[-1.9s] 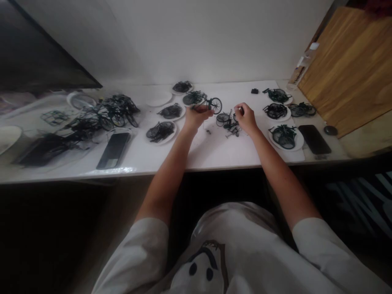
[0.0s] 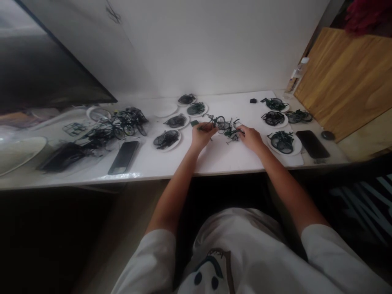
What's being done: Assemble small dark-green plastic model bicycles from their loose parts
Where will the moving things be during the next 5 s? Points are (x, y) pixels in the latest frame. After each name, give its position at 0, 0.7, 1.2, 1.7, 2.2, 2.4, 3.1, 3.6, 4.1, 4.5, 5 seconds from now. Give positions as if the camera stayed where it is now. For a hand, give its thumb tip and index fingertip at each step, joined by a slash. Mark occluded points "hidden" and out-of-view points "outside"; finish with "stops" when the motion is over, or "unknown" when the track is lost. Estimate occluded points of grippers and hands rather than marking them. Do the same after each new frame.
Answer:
dark-green model chain guard: hidden hidden hidden hidden hidden hidden hidden hidden hidden (234, 132) (240, 124)
right hand: (240, 134)/(236, 129) (238, 134)/(238, 129) (239, 134)/(238, 130) (233, 135)/(238, 134) (240, 134)/(238, 134) (239, 137)/(237, 137) (238, 131)/(237, 131) (237, 136)/(233, 130) (235, 137)/(233, 135) (237, 133)/(236, 132) (245, 124)/(244, 126)

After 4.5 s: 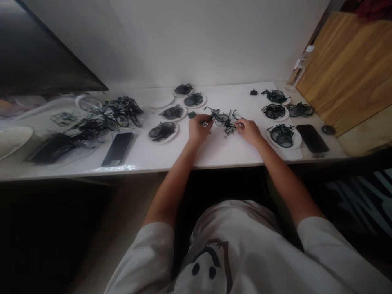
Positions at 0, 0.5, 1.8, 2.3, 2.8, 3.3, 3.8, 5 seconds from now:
dark-green model chain guard: (233, 125) (239, 116) (249, 106) (245, 110) (237, 125) (237, 125) hidden hidden
model bicycle wheel with fender and stays: hidden (222, 120) (222, 120) (222, 120) (222, 120) (222, 120) (222, 119) (233, 117)
right hand: (236, 126)/(235, 126) (245, 116)/(244, 118) (254, 107)/(252, 112) (250, 111)/(249, 115) (243, 122)/(243, 120) (242, 119)/(240, 118) (218, 122)/(221, 116) (231, 116)/(230, 114)

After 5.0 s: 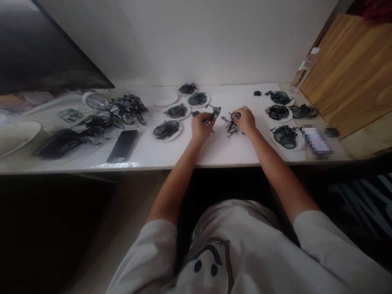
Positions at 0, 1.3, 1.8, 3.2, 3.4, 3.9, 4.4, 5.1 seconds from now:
right hand: (235, 116)/(233, 114) (229, 121)/(227, 121) (231, 121)/(228, 122) (226, 114)/(223, 115) (223, 111)/(223, 111) (224, 109)/(223, 110) (227, 107)/(225, 109) (220, 113)/(224, 115)

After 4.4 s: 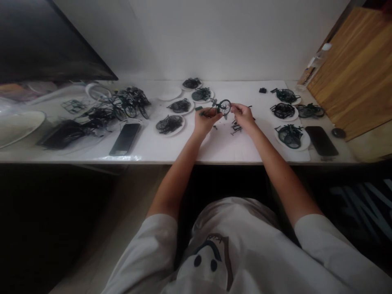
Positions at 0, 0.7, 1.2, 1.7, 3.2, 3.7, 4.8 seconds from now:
right hand: (232, 104)/(229, 106) (224, 109)/(229, 112) (224, 109)/(228, 112) (224, 109)/(228, 112) (225, 108)/(229, 113) (231, 105)/(230, 118) (232, 103)/(232, 107)

